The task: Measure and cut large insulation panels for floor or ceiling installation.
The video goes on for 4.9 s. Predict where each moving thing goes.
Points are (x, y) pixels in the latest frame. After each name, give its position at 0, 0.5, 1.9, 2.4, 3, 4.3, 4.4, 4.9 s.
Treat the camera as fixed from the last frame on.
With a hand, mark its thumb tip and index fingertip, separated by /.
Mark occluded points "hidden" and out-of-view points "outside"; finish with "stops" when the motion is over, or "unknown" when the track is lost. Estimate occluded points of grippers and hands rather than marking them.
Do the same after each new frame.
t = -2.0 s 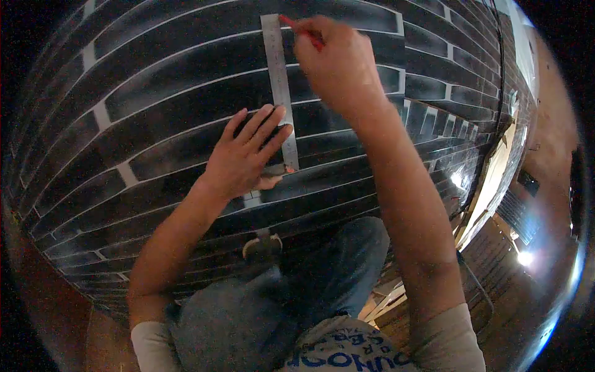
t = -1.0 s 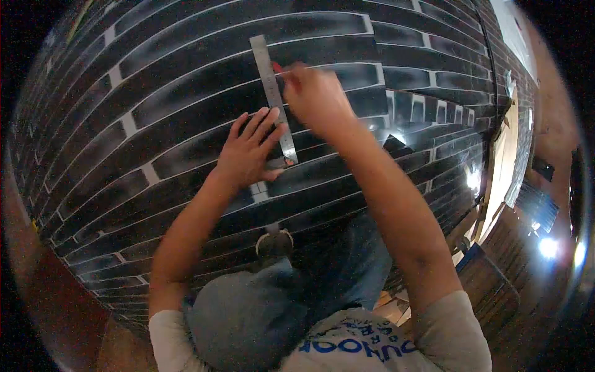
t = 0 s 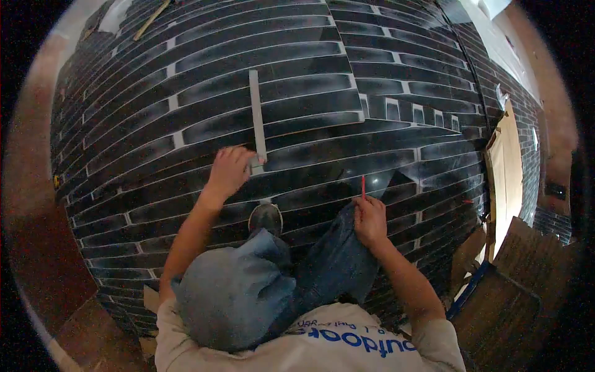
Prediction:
metal try square: (258, 116) (265, 81) (270, 78) (270, 80) hidden (271, 82) stops
left hand: (247, 168)/(252, 156) (256, 121)/(259, 113) (271, 89)/(265, 57) (271, 89)/(265, 56) unknown

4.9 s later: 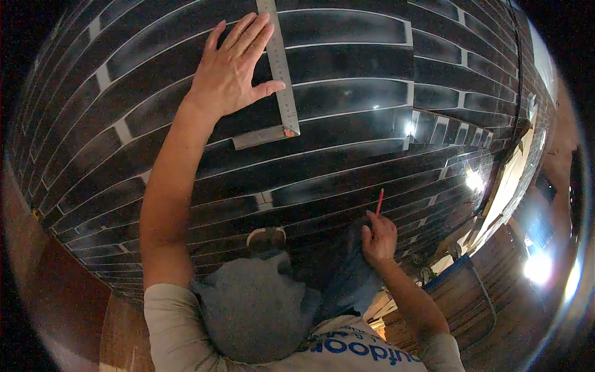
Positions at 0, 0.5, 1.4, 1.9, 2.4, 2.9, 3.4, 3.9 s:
red pencil: (379, 204) (365, 209) (358, 188) outside outside (280, 4) outside (290, 31)
right hand: (365, 227)/(370, 212) (371, 226)/(373, 217) (371, 213)/(369, 199) (303, 3)/outside (298, 15)/(291, 2) (299, 25)/(289, 12) (307, 15)/(293, 6) (308, 52)/(301, 34)

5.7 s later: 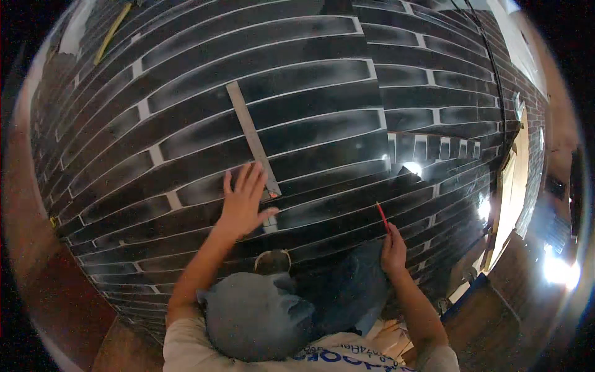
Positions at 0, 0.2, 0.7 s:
metal try square: (253, 139) (249, 141) (241, 110)
left hand: (271, 204)/(262, 169) (257, 209)/(253, 187) (179, 130)/(180, 125)

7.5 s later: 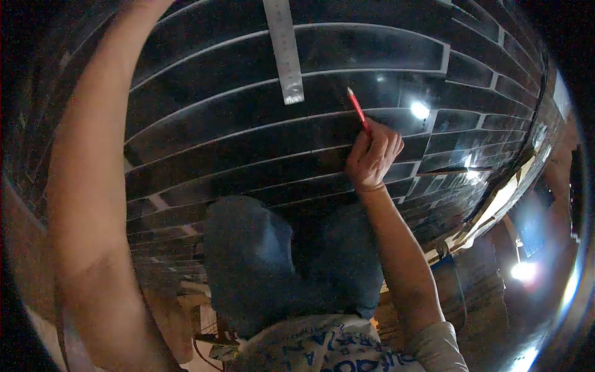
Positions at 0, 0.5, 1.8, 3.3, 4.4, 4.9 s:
red pencil: (359, 112) outside outside (309, 71) (309, 97) (316, 105)
right hand: (365, 131)/(368, 120) outside outside (338, 127)/(328, 89) (336, 154)/(324, 119) (336, 147)/(326, 115)

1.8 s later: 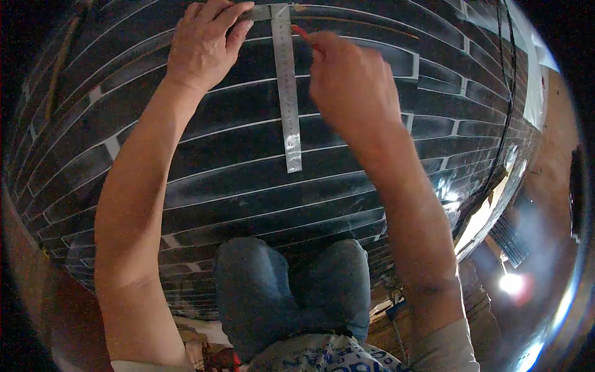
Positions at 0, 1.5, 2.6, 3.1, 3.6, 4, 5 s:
metal try square: (287, 88) (304, 148) (304, 169) (313, 162) (304, 78) (301, 41) (154, 272)
red pencil: (303, 34) (305, 149) (303, 166) (308, 173) (301, 58) (364, 136) (359, 261)
left hand: (245, 22)/(251, 5) (236, 17)/(240, 2) (234, 16)/(239, 0) (236, 15)/(240, 0) (238, 16)/(241, 1) (241, 28)/(243, 8) (157, 289)/(157, 291)
right hand: (318, 58)/(314, 51) (324, 189)/(318, 163) (322, 207)/(314, 183) (322, 203)/(316, 181) (318, 90)/(313, 72) (374, 171)/(379, 146) (343, 275)/(347, 267)

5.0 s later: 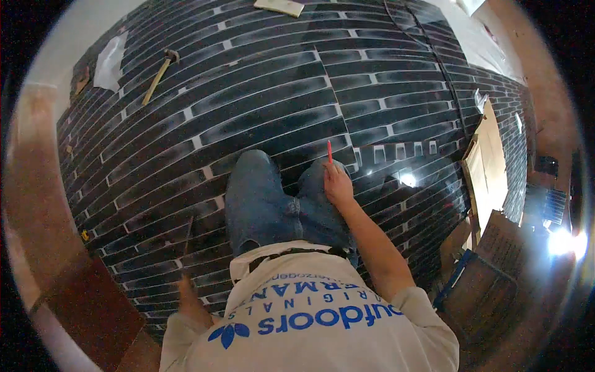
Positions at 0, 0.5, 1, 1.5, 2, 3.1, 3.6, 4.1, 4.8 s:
metal try square: (187, 244) (205, 269) (208, 302) (208, 302) hidden hidden hidden hidden hidden
red pencil: (330, 153) (354, 161) (357, 161) (346, 164) (309, 190) (126, 166) (104, 145) (115, 146) (96, 122)
yellow tape measure: (86, 236) (86, 236) (86, 236) (86, 236) (86, 236) (86, 236) (86, 236) (83, 232) (70, 139)
left hand: (185, 269)/(185, 276) (207, 286)/(209, 290) (210, 242)/(202, 235) (247, 283)/(242, 277) (215, 307)/(210, 304) (133, 254)/(128, 256) (138, 255)/(135, 255) (98, 227)/(94, 226) (85, 141)/(83, 140)
right hand: (327, 173)/(325, 163) (337, 177)/(338, 168) (341, 176)/(341, 165) (329, 188)/(328, 178) (305, 218)/(299, 207) (141, 181)/(133, 176) (109, 157)/(104, 150) (119, 156)/(114, 149) (122, 167)/(117, 160)

